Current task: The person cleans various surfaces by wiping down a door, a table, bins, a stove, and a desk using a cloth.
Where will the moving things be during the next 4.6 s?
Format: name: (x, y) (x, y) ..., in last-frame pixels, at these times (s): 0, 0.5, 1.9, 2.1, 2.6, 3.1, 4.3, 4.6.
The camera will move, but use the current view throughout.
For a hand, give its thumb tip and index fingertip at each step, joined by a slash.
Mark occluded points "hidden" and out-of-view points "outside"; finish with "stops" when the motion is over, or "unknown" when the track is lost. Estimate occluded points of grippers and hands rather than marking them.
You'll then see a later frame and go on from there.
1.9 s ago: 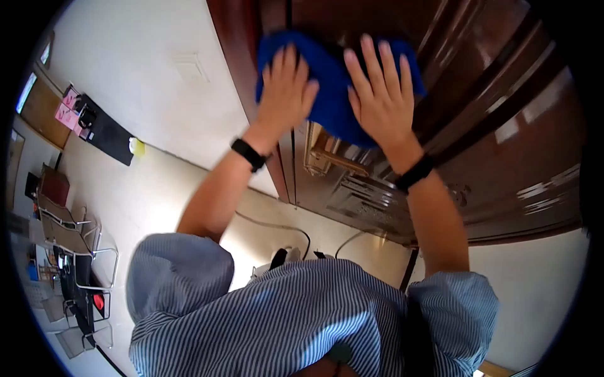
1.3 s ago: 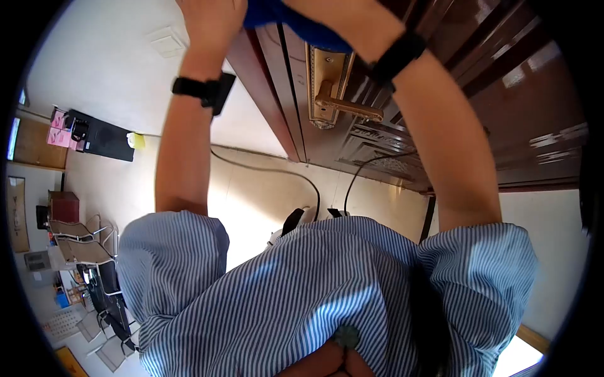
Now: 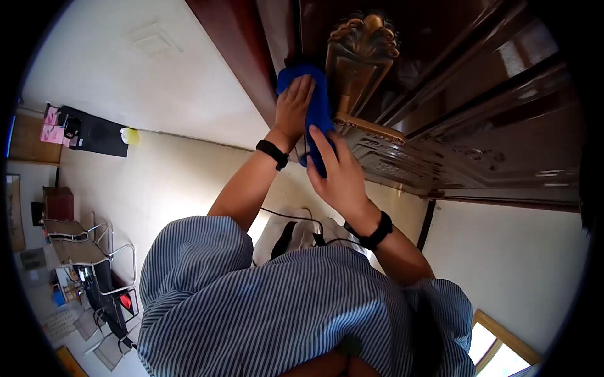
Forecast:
blue cleaning cloth: (317, 108) (302, 148) (393, 119) (389, 106) (414, 114) (479, 170) (513, 189) (488, 193)
left hand: (313, 107)/(311, 81) (285, 127)/(262, 107) (359, 145)/(354, 127) (359, 140)/(347, 121) (405, 127)/(406, 107) (464, 164)/(467, 143) (487, 184)/(498, 176) (467, 191)/(475, 184)
right hand: (314, 161)/(313, 130) (348, 176)/(341, 149) (409, 120)/(432, 106) (400, 114)/(404, 92) (453, 133)/(461, 113) (488, 185)/(499, 176) (526, 192)/(537, 198) (500, 195)/(510, 198)

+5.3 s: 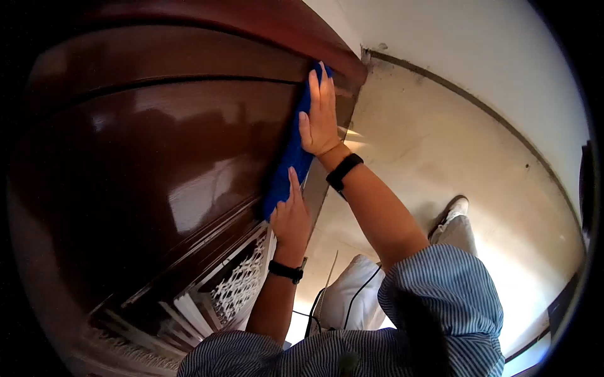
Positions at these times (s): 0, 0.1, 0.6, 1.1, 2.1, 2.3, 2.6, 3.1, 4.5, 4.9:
blue cleaning cloth: (294, 149) (297, 142) (164, 128) (307, 111) (173, 316) (219, 338) outside outside outside outside
left hand: (299, 195)/(286, 170) (304, 190)/(288, 164) (214, 176)/(139, 157) (311, 159)/(310, 125) (252, 311)/(225, 297) (269, 338)/(248, 315) outside outside outside outside

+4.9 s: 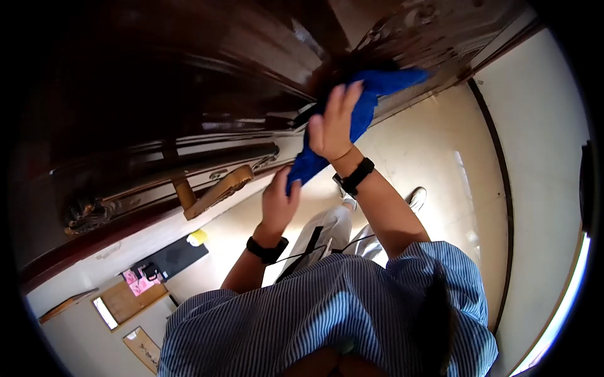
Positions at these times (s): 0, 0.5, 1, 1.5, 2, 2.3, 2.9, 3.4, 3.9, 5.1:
blue cleaning cloth: (351, 115) (266, 126) (307, 121) (373, 92) (430, 73) (379, 99) (420, 88) (407, 108) (403, 104) (344, 132)
left hand: (297, 181)/(289, 166) (211, 201)/(219, 197) (267, 183)/(278, 175) (340, 140)/(347, 124) (402, 99)/(413, 83) (352, 133)/(349, 117) (398, 111)/(408, 94) (383, 130)/(391, 116) (381, 125)/(389, 114) (316, 169)/(317, 158)
right hand: (311, 116)/(329, 84) (247, 137)/(260, 106) (308, 124)/(329, 104) (388, 89)/(411, 76) (458, 60)/(474, 55) (375, 106)/(388, 89) (441, 75)/(457, 71) (420, 99)/(430, 94) (416, 90)/(429, 87) (336, 138)/(348, 126)

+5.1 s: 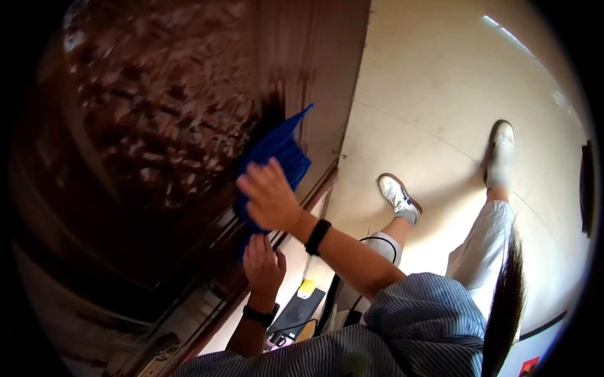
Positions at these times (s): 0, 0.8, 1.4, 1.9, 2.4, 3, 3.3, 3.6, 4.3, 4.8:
blue cleaning cloth: (272, 165) (314, 103) (324, 55) (328, 186) (290, 259) (265, 344) outside outside (216, 371) (284, 309)
left hand: (276, 249)/(264, 235) (301, 182)/(309, 161) (306, 125)/(315, 99) (303, 233)/(311, 223) (258, 302)/(262, 294) (243, 366)/(245, 360) outside outside outside/(260, 376) (319, 341)/(315, 336)
right hand: (251, 202)/(236, 178) (322, 65)/(334, 53) (331, 8)/(342, 1) (339, 154)/(346, 150) (303, 222)/(311, 220) (266, 311)/(278, 295) unknown

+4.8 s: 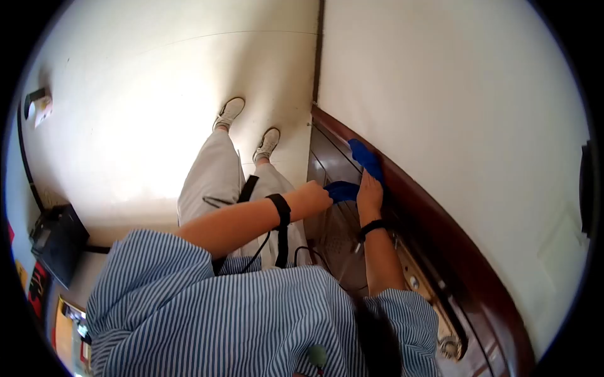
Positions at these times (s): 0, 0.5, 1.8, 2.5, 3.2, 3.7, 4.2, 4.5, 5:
blue cleaning cloth: (359, 174) (319, 138) hidden hidden hidden hidden hidden hidden hidden
left hand: (316, 207)/(321, 204) (293, 156)/(296, 153) unknown
right hand: (365, 181)/(367, 167) (329, 140)/(329, 131) unknown

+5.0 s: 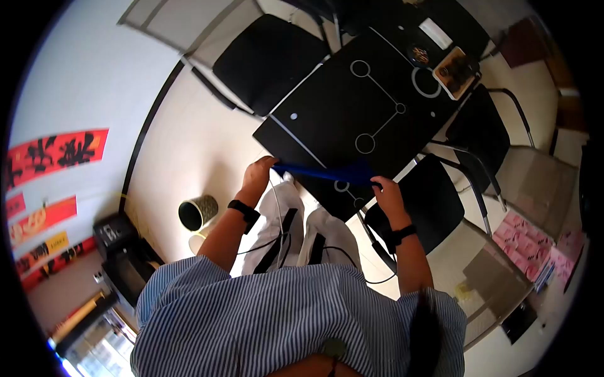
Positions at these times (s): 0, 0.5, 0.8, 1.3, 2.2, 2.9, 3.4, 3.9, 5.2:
blue cleaning cloth: (327, 172) (334, 133) (327, 144) (344, 127) (367, 79) (308, 155) (400, 111) hidden (366, 98)
left hand: (268, 166)/(276, 161) (290, 127)/(295, 125) (296, 124)/(299, 120) (328, 123)/(333, 113) (349, 75)/(355, 65) (289, 155)/(291, 144) (387, 104)/(393, 93) (401, 102)/(406, 91) (351, 91)/(353, 76)
right hand: (373, 185)/(373, 179) (357, 174)/(355, 169) (356, 168)/(360, 161) (346, 148)/(351, 139) (369, 98)/(378, 90) (317, 174)/(321, 164) (410, 126)/(415, 119) (422, 132)/(425, 129) (366, 115)/(375, 107)

